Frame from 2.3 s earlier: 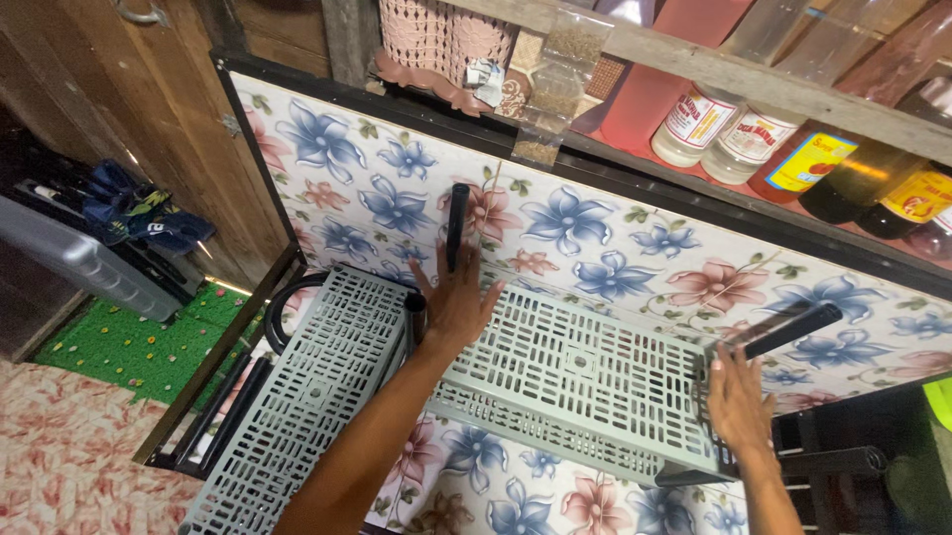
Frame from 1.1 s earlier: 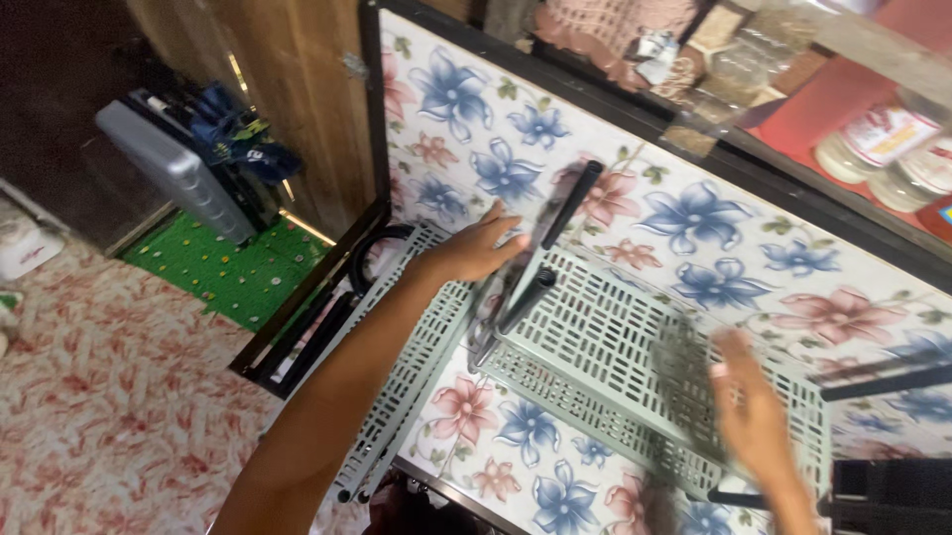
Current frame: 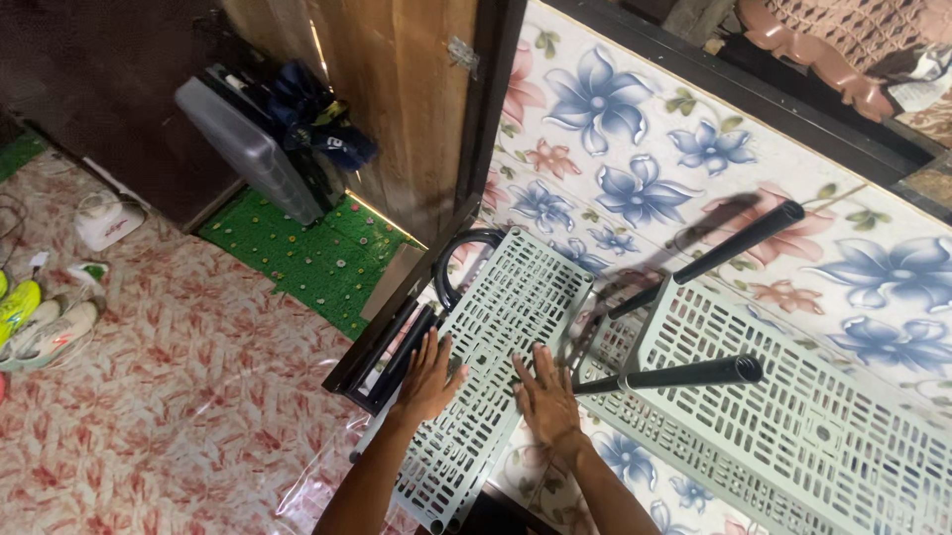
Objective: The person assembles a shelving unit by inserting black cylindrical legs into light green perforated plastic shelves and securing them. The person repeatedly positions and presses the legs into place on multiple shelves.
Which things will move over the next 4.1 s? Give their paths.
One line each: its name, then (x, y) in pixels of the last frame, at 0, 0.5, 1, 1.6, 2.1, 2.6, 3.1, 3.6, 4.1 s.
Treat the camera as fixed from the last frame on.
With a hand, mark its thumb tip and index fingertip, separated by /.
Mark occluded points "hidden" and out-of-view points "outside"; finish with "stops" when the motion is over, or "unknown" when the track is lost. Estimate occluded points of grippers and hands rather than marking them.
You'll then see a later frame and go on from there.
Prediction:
light green perforated plastic shelf: (483, 361) (483, 358) (491, 354) (683, 340) outside outside outside outside outside
left hand: (464, 368)/(445, 332) (475, 330)/(442, 308) (467, 315)/(426, 288) (782, 343)/(737, 209) outside outside outside outside outside
right hand: (518, 386)/(515, 353) (511, 377)/(532, 349) (478, 398)/(482, 373) (607, 467)/(592, 450) outside outside outside outside outside

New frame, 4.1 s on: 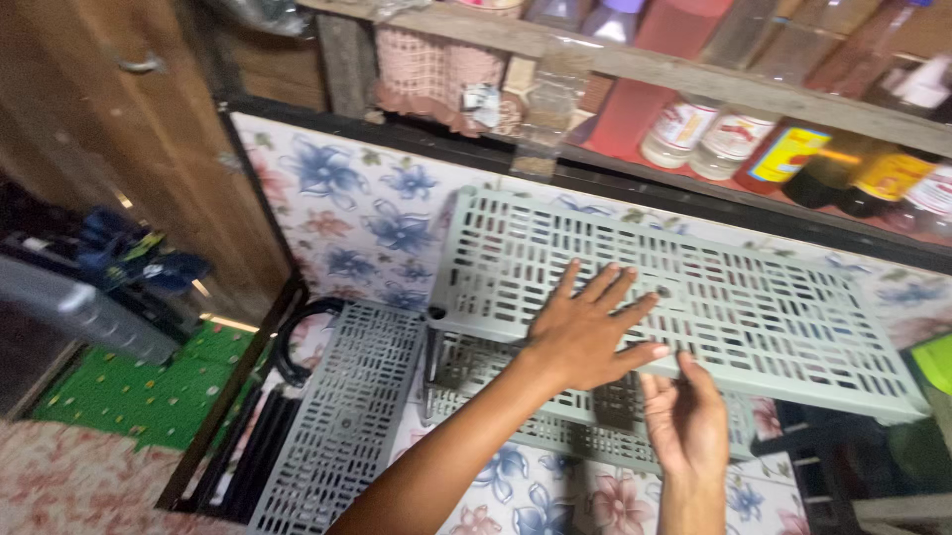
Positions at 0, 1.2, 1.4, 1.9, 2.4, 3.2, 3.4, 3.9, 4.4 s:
light green perforated plastic shelf: (657, 296) (646, 282) (643, 283) (637, 283) (655, 287) (661, 287) stops
left hand: (662, 352)/(652, 291) (710, 366)/(798, 353) (703, 366)/(792, 354) (711, 379)/(779, 354) (565, 280)/(551, 233) (475, 224)/(468, 190) (477, 221)/(470, 190) (463, 219)/(455, 194) (463, 212)/(472, 199)
right hand: (684, 359)/(677, 336) (851, 417)/(881, 401) (846, 418)/(860, 400) (860, 301)/(846, 281) (675, 263)/(689, 226) (483, 212)/(476, 179) (486, 216)/(477, 185) (489, 216)/(486, 180) (496, 207)/(491, 185)

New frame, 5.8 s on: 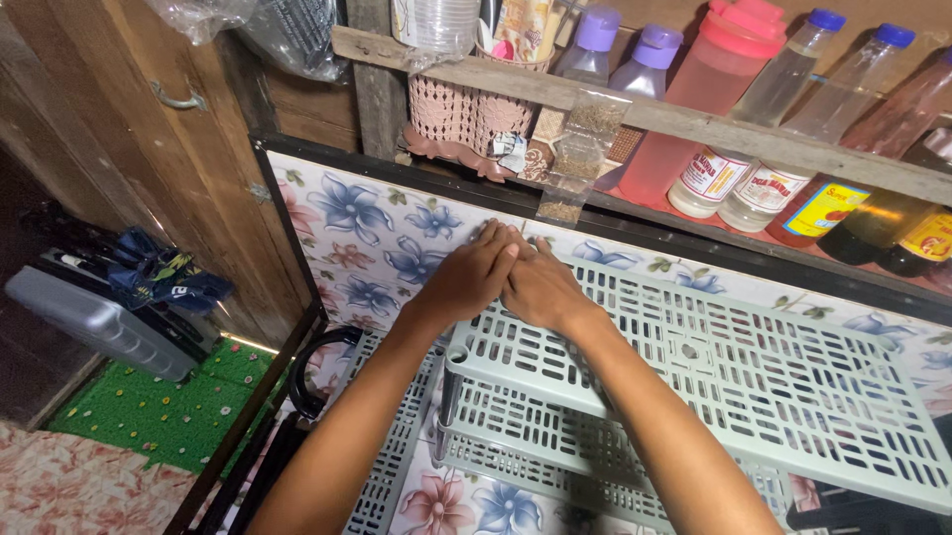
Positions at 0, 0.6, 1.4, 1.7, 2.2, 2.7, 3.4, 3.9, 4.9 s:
light green perforated plastic shelf: (689, 351) (692, 345) (697, 360) (701, 360) (678, 352) (686, 350) (691, 356) (665, 351) (637, 342)
left hand: (506, 250)/(507, 229) (503, 281)/(512, 253) (506, 403)/(467, 326) (522, 413)/(474, 324) (709, 449)/(680, 367) (863, 504)/(945, 463) (850, 489)/outside (879, 469)/(885, 424) (864, 382)/(878, 344)
right hand: (503, 273)/(491, 239) (511, 273)/(507, 229) (482, 385)/(485, 334) (500, 407)/(500, 345) (757, 445)/(752, 395) outside outside (915, 497)/(910, 460) (881, 378)/(885, 348)

